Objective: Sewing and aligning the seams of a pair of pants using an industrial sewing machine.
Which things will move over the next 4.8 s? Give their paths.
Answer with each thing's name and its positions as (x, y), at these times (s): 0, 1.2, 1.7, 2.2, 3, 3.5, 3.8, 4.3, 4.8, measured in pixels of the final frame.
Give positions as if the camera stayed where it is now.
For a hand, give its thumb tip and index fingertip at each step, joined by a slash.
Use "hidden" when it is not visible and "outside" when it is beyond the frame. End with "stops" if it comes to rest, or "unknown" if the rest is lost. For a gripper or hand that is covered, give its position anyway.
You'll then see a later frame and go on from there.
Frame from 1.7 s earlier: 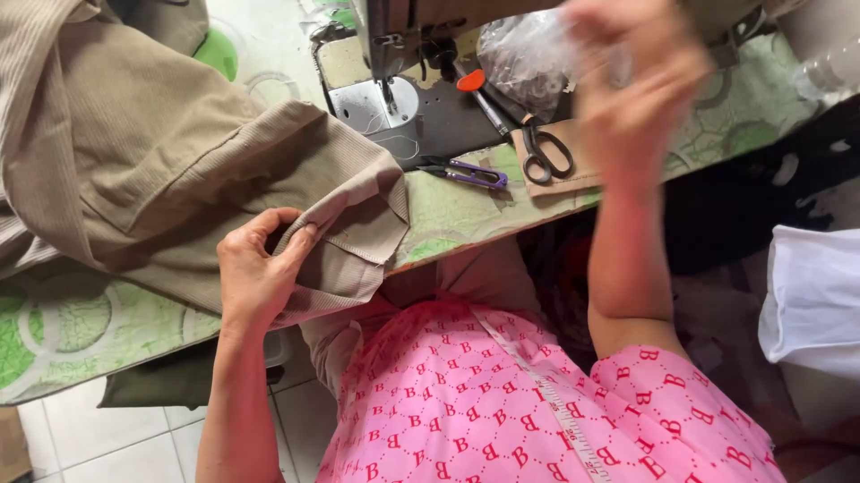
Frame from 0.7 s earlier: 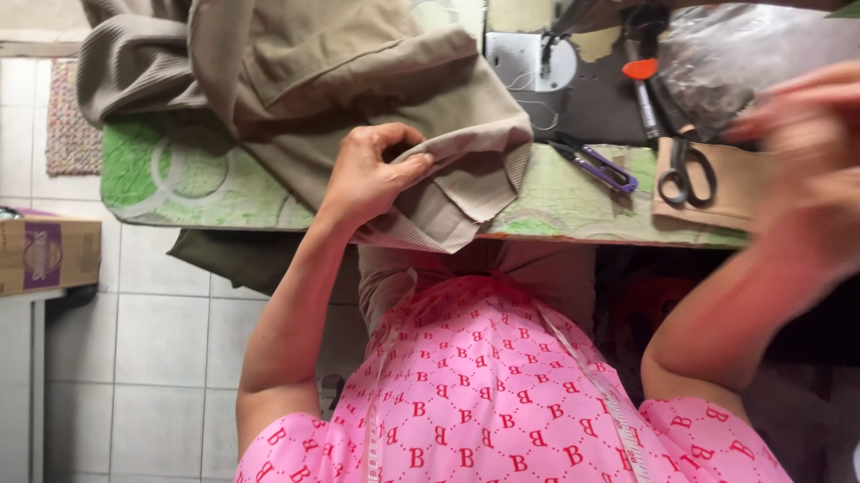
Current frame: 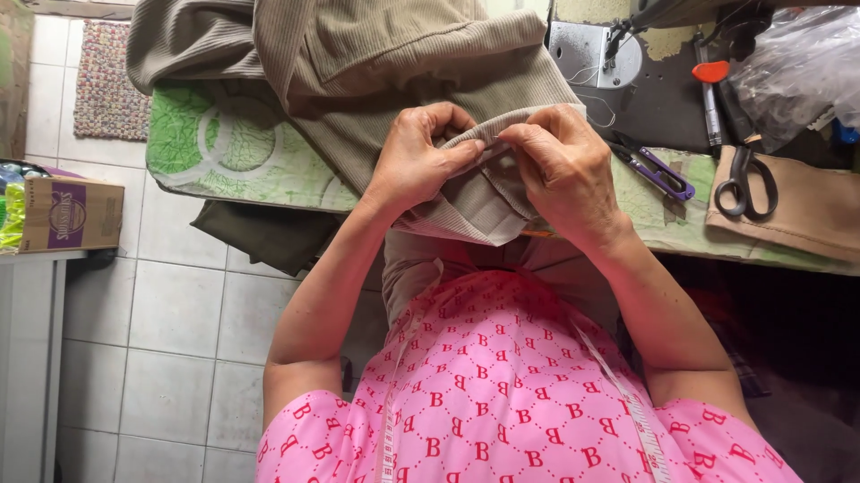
beige corduroy pants: (376, 74) (378, 77) (377, 78) (390, 92) (432, 100) (415, 100) (410, 97) stops
red-headed sewing pin: (496, 138) (502, 143) (493, 151) (482, 121) stops
left hand: (479, 152)/(481, 141) (482, 151)/(483, 148) (489, 156)/(486, 153) (480, 126)/(481, 134) (494, 216)/(487, 209) (471, 194)/(466, 196) (460, 193)/(465, 172) (464, 186)/(490, 165) (472, 172)/(481, 176)
right hand: (515, 134)/(503, 139) (511, 141)/(505, 140) (496, 154)/(501, 144) (602, 167)/(599, 158) (519, 211)/(502, 181) (512, 178)/(510, 171) (503, 177)/(506, 168) (509, 172)/(514, 159) (533, 125)/(528, 125)

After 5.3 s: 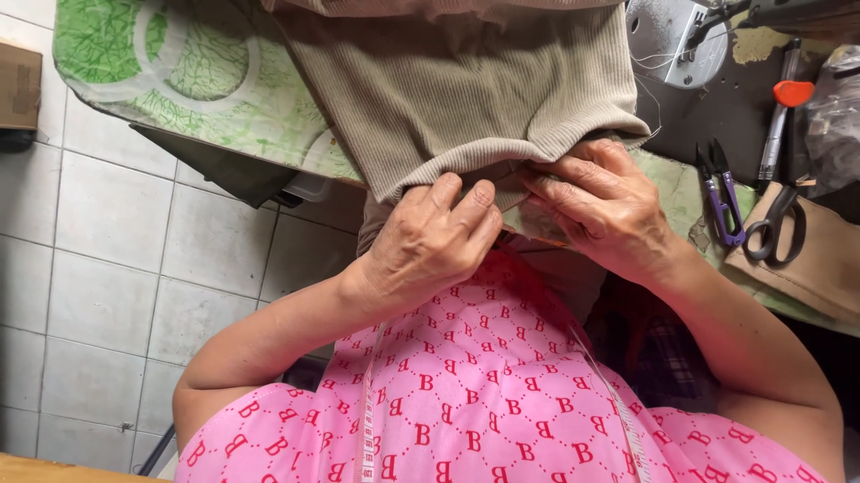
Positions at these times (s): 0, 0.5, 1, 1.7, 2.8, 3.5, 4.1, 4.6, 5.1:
beige corduroy pants: (443, 67) (445, 68) (420, 39) (396, 22) (380, 6) outside outside outside outside
left hand: (484, 200)/(476, 221) (463, 191)/(470, 196) (462, 165)/(467, 126) (442, 185)/(506, 142) (483, 177)/(507, 159) (525, 195)/(531, 178) (605, 219)/(605, 183) (609, 202)/(627, 156) (669, 146)/(679, 104)
right hand: (540, 190)/(523, 175) (520, 201)/(526, 171) (522, 161)/(532, 152) (522, 172)/(536, 142) (549, 130)/(552, 130) (590, 130)/(580, 126) (653, 111)/(659, 100) (662, 111)/(669, 78) (721, 115)/(703, 96)

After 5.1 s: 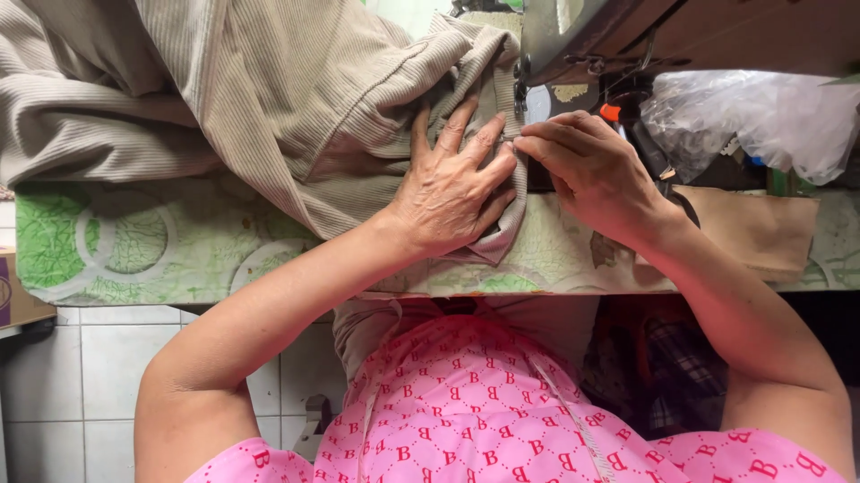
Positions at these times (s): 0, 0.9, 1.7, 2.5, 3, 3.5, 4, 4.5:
beige corduroy pants: (269, 114) (302, 75) (306, 93) (302, 99) (303, 97) (305, 96) (286, 97) (287, 79)
left hand: (514, 188)/(507, 154) (523, 157)/(522, 117) (524, 152)/(523, 118) (522, 150)/(519, 122) (524, 164)/(516, 133) (523, 161)/(519, 134) (487, 116)/(501, 89) (490, 125)/(478, 129)
right hand: (547, 151)/(519, 144) (566, 133)/(536, 109) (573, 138)/(534, 112) (570, 138)/(533, 106) (572, 138)/(534, 107) (581, 144)/(534, 107) (580, 144)/(534, 108) (591, 132)/(555, 110)

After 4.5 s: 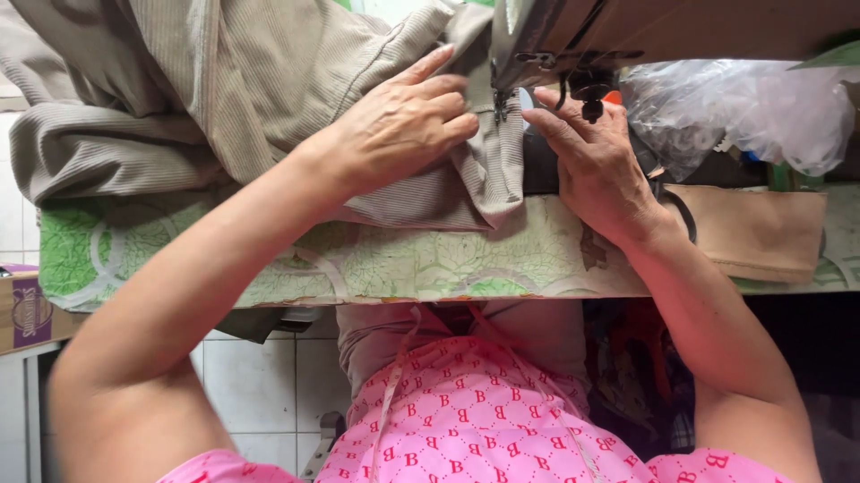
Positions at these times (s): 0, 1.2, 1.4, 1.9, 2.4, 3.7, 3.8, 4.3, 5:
beige corduroy pants: (269, 94) (308, 127) (309, 136) (308, 140) (311, 146) (301, 135) (302, 132) stops
left hand: (465, 130)/(455, 134) (437, 269)/(439, 258) (419, 253)/(421, 246) (397, 232)/(407, 238) (410, 257)/(415, 243) (391, 229)/(397, 223) (398, 238)/(403, 227) (499, 281)/(491, 274) (501, 246)/(486, 260)
right hand: (570, 133)/(530, 113) (500, 201)/(480, 199) (482, 179)/(475, 172) (495, 171)/(475, 176) (494, 171)/(473, 176) (473, 158)/(472, 145) (472, 164)/(469, 152) (518, 219)/(497, 185) (510, 250)/(493, 230)

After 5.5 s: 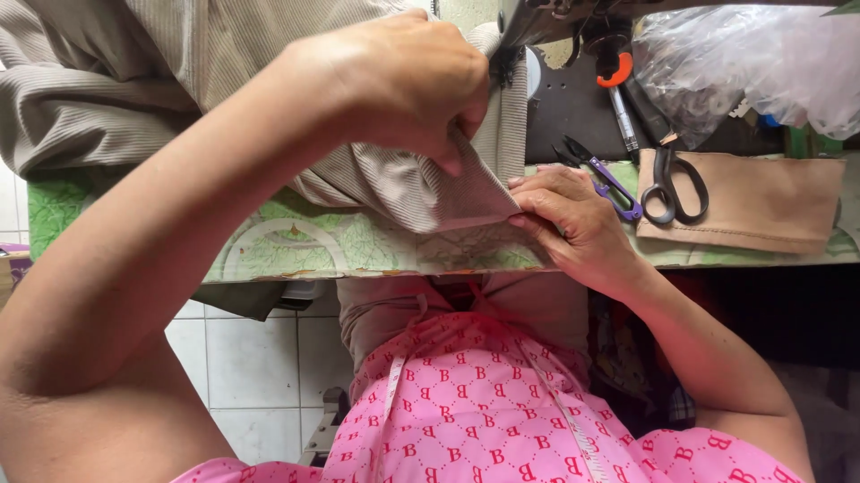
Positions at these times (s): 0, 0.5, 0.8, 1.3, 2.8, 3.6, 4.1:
beige corduroy pants: (235, 47) (281, 83) (301, 93) (295, 78) (286, 67) (286, 62) (274, 61)
left hand: (452, 177)/(450, 141) (514, 206)/(446, 196) (502, 195)/(506, 186) (508, 219)/(501, 195) (505, 183)/(501, 158) (506, 142)/(502, 117) (507, 138)/(490, 123)
right hand: (512, 217)/(513, 215) (515, 237)/(504, 230) (526, 240)/(495, 231) (527, 147)/(516, 121) (507, 132)/(499, 93) (512, 118)/(505, 97) (526, 133)/(504, 105)

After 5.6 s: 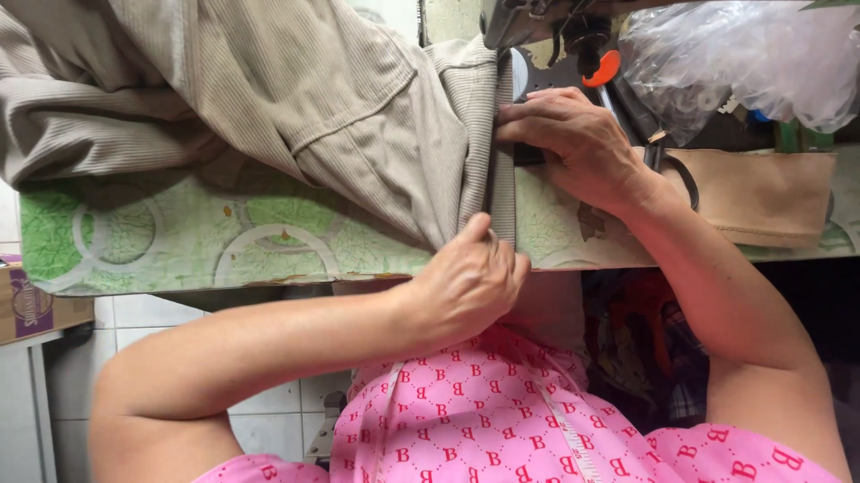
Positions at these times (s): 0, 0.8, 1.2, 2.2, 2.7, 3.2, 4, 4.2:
beige corduroy pants: (296, 101) (312, 116) (305, 106) (285, 71) (274, 65) (267, 62) (254, 59) (253, 53)
left hand: (512, 260)/(498, 278) (498, 279)/(498, 258) (510, 261)/(486, 255) (480, 182)/(488, 157) (481, 148)/(487, 124) (478, 127)/(464, 115) (470, 72)/(463, 67) (468, 63)/(462, 60)
right hand: (527, 143)/(500, 136) (551, 233)/(494, 226) (542, 264)/(501, 253) (533, 245)/(491, 231) (527, 212)/(492, 196) (553, 192)/(492, 174) (537, 147)/(496, 130) (539, 141)/(495, 122)

